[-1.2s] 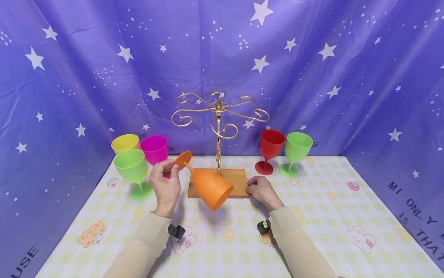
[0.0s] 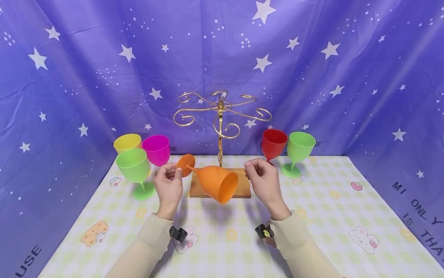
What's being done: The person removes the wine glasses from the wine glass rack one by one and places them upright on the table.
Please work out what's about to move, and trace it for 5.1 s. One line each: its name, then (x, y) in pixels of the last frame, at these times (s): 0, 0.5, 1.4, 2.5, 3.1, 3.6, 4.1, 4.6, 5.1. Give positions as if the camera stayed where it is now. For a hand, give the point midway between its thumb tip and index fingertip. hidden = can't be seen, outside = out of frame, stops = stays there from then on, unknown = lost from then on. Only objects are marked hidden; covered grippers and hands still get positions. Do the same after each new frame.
orange plastic wine glass: (211, 180) (211, 177) (214, 168) (230, 163) (235, 165) (237, 166) (241, 165) (245, 167) (247, 167)
left hand: (184, 167) (184, 168) (188, 170) (194, 170) (196, 180) (196, 186) stops
right hand: (251, 167) (235, 183) (229, 184) (248, 169) (251, 169) (254, 168) (256, 166) stops

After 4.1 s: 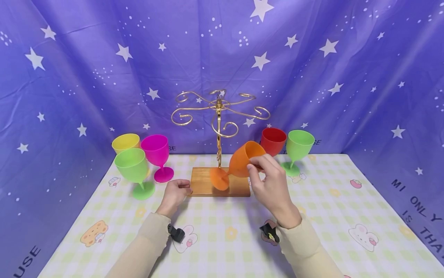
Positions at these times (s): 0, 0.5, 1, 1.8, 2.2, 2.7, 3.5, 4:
orange plastic wine glass: (239, 164) (244, 166) (246, 166) (263, 163) (273, 161) (285, 162) stops
right hand: (255, 165) (258, 164) (258, 164) (274, 157) (283, 156) (292, 156) stops

